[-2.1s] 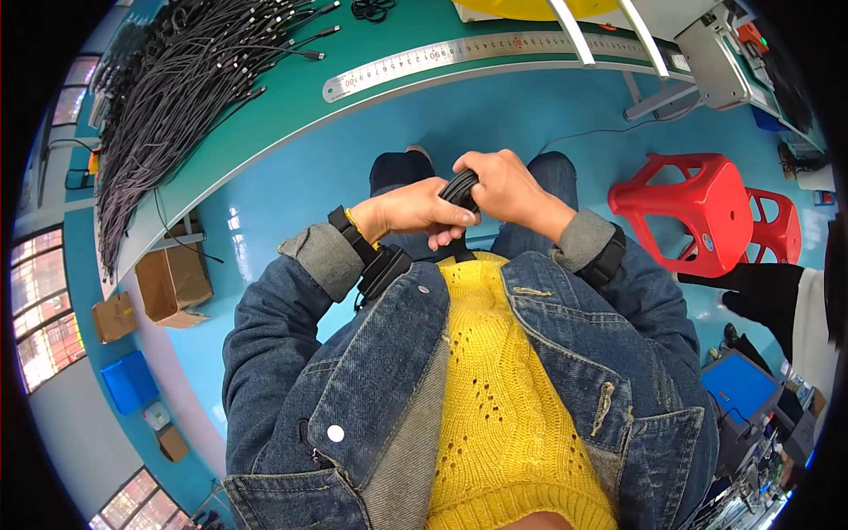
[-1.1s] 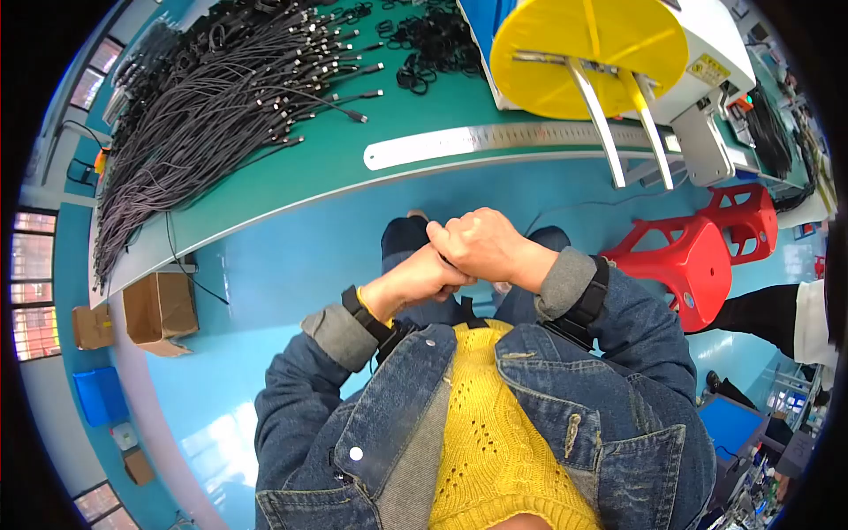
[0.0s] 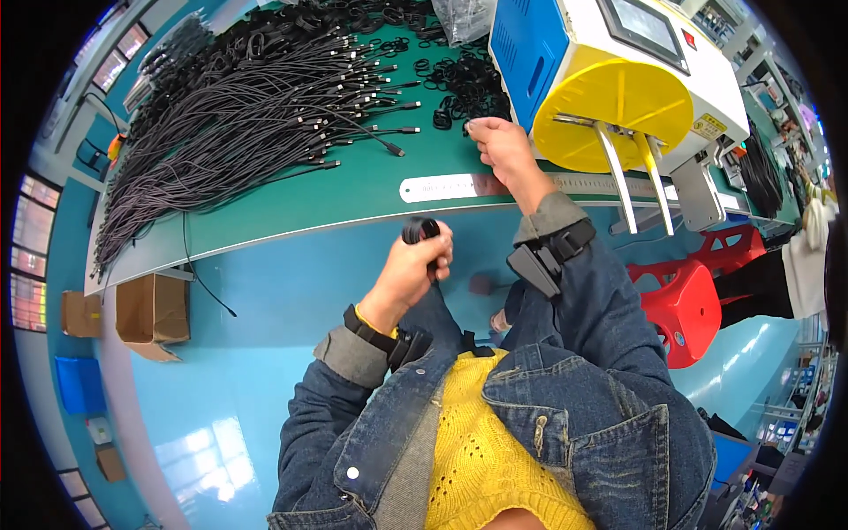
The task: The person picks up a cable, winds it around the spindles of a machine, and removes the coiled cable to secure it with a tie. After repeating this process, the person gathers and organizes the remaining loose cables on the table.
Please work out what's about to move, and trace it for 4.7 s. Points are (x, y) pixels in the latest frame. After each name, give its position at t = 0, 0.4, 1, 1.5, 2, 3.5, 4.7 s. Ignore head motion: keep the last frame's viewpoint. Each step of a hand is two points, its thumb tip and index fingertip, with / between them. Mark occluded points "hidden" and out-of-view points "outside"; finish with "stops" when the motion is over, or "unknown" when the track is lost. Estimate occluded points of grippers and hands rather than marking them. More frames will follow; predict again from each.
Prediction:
coiled black cable: (420, 232) (414, 173) (431, 117) (430, 140) (448, 216) (491, 263) hidden
small black tie band: (466, 127) (473, 129) (487, 149) (491, 173) (486, 250) hidden hidden
left hand: (448, 237)/(446, 239) (445, 171)/(445, 173) (455, 128)/(449, 126) (460, 150)/(460, 145) (475, 229)/(476, 223) (477, 274)/(508, 262) (236, 97)/(238, 90)
right hand: (469, 128)/(469, 130) (474, 143)/(475, 145) (488, 156)/(490, 156) (496, 178)/(491, 182) (497, 254)/(484, 254) (499, 236)/(498, 239) (504, 296)/(509, 291)

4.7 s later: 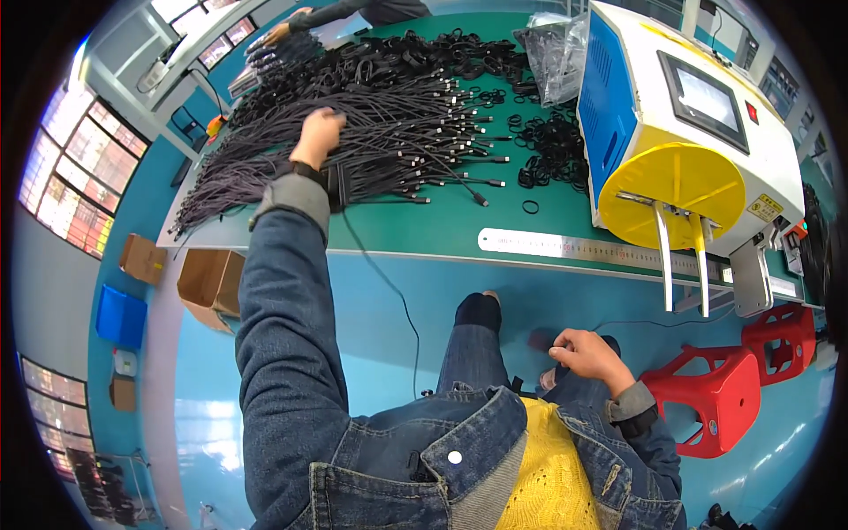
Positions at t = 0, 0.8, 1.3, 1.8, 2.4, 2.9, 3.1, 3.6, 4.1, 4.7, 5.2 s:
straight black cable: hidden (364, 134) (364, 219) hidden hidden hidden hidden hidden hidden hidden hidden
bundle of straight black cables: (351, 148) (351, 148) (351, 148) (350, 162) (315, 182) (283, 194) (279, 192) (271, 201) (273, 203) stops
left hand: (351, 120)/(354, 114) (353, 151)/(356, 146) (438, 241)/(444, 232) (350, 195)/(328, 158) (261, 202)/(264, 183) (253, 219)/(253, 210) (245, 206)/(241, 205) (228, 207)/(221, 200) (214, 201)/(218, 198) (198, 203)/(200, 190) (198, 208)/(201, 195)
right hand: (555, 353)/(562, 350) (563, 356)/(564, 350) (505, 285)/(505, 238) (477, 174)/(481, 145) (387, 218)/(369, 172) (378, 202)/(367, 175) (323, 210)/(315, 182) (305, 220)/(307, 202) (311, 213)/(311, 204) stops

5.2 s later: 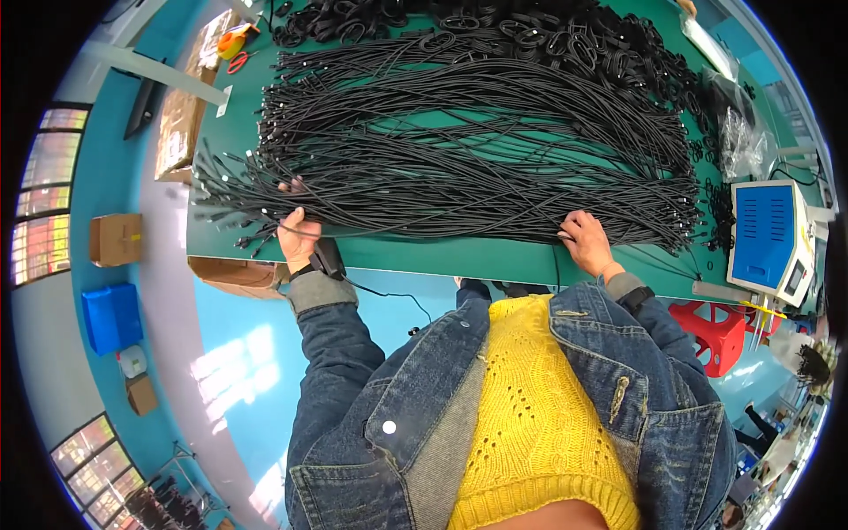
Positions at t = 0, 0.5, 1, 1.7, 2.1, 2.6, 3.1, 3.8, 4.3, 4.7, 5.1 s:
bundle of straight black cables: (450, 196) (468, 198) (553, 201) (553, 201) (553, 201) (553, 201) (553, 201) (553, 201) (553, 201) (566, 190) (563, 208)
bunch of coiled black cables: (510, 33) (510, 33) (581, 57) (580, 45) (583, 7) (599, 2) (653, 19) (653, 19) hidden hidden hidden
coiled black cable: hidden hidden hidden hidden (597, 102) (597, 102) (616, 106) (583, 102) (609, 45) hidden hidden
left hand: (301, 212)/(289, 184) (298, 225)/(286, 230) (542, 73)/(529, 54) (574, 63)/(539, 29) (570, 23)/outside (562, 3)/outside (554, 79)/(548, 58) (573, 79)/(567, 76) (583, 129)/(576, 112) (575, 116)/(554, 84) (580, 200)/(557, 176)
right hand: (561, 238)/(563, 230) (564, 243)/(564, 227) (625, 100)/(631, 104) (593, 69)/(598, 70) (589, 29)/(592, 30) (602, 11)/(605, 14) (631, 111)/(631, 98) (603, 113)/(604, 110) (625, 59)/(621, 61) (603, 121)/(607, 120) (619, 187)/(620, 179)

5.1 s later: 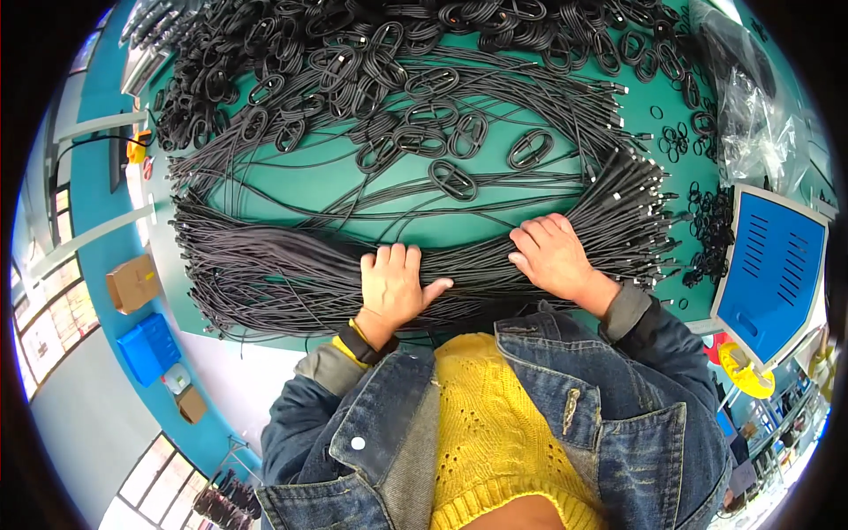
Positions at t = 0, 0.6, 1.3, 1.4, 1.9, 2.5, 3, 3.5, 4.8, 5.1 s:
bundle of straight black cables: (444, 276) (391, 278) stops
coiled black cable: (530, 148) (503, 129) (502, 142) (507, 127) hidden hidden hidden hidden hidden hidden
coiled black cable: (420, 139) (421, 126) (439, 122) (420, 107) hidden hidden hidden hidden hidden hidden
coiled black cable: (468, 134) (468, 134) (468, 134) (468, 134) (468, 134) (503, 67) hidden hidden hidden hidden
coiled black cable: (432, 82) (432, 82) (432, 82) (432, 82) (432, 82) (432, 82) (432, 82) (403, 87) hidden hidden
coiled black cable: hidden hidden hidden hidden hidden hidden hidden (308, 103) (289, 126) (256, 114)
left hand: (448, 280)/(416, 255) (418, 150)/(406, 98) (433, 142)/(423, 105) (425, 121)/(410, 86) (318, 27)/outside (347, 105)/(336, 65) (341, 70)/(329, 10) (328, 63)/(323, 40) (284, 144)/(283, 107) (262, 133)/(263, 101)
right hand: (513, 246)/(520, 230) (493, 167)/(500, 117) (502, 163)/(493, 124) (503, 142)/(492, 104) (548, 13)/outside (500, 90)/(493, 68) (449, 99)/(404, 72) (432, 102)/(407, 81) (407, 52)/(404, 47) (377, 17)/(384, 9)

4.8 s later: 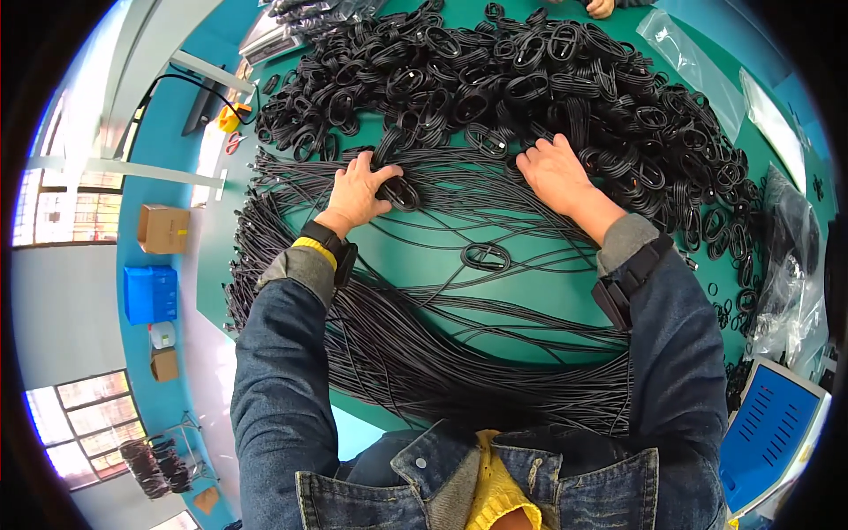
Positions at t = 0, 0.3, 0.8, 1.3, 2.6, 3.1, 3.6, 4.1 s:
thin bundle of straight black cables: (464, 183) (464, 183) (464, 183) (464, 183) (464, 183) (432, 178) (457, 186) (497, 207)
coiled black cable: (485, 257) (485, 257) (485, 257) (485, 257) (486, 80) hidden hidden hidden
coiled black cable: (399, 193) (377, 170) (308, 129) hidden hidden hidden hidden hidden
coiled black cable: hidden hidden hidden (406, 206) (406, 206) (406, 206) (419, 127) hidden
left hand: (383, 205)/(397, 169) (371, 187)/(384, 156) (306, 120)/(310, 116) (395, 193)/(377, 180) (348, 123)/(338, 119) (381, 157)/(375, 143) (399, 156)/(387, 151) (399, 203)/(386, 204)
right hand: (531, 171)/(530, 165) (525, 133)/(532, 125) (474, 113)/(477, 105) (479, 161)/(473, 150) (489, 83)/(489, 64) (471, 185)/(466, 164) (446, 152)/(452, 142) (561, 241)/(592, 204)

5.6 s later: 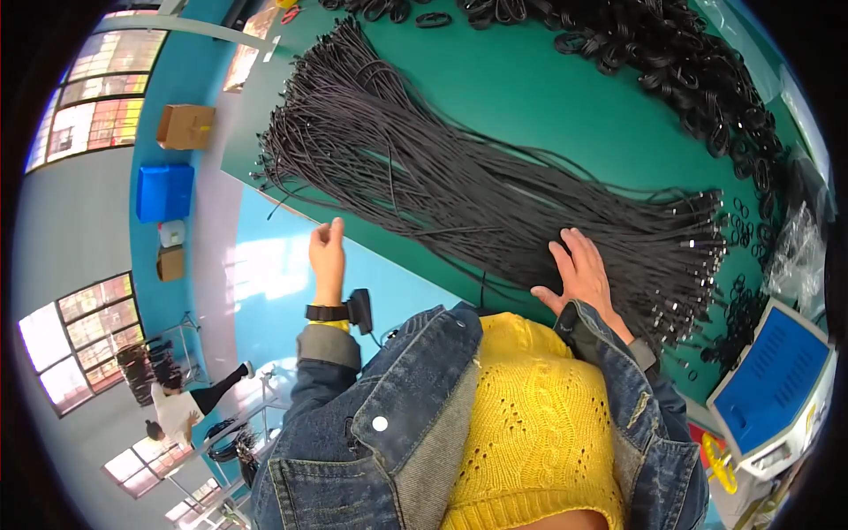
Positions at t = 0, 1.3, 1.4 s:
left hand: (344, 218)/(335, 219) (466, 275)/(466, 277) (467, 277)/(469, 279)
right hand: (540, 288)/(554, 244) (529, 366)/(538, 344) (529, 366)/(539, 343)

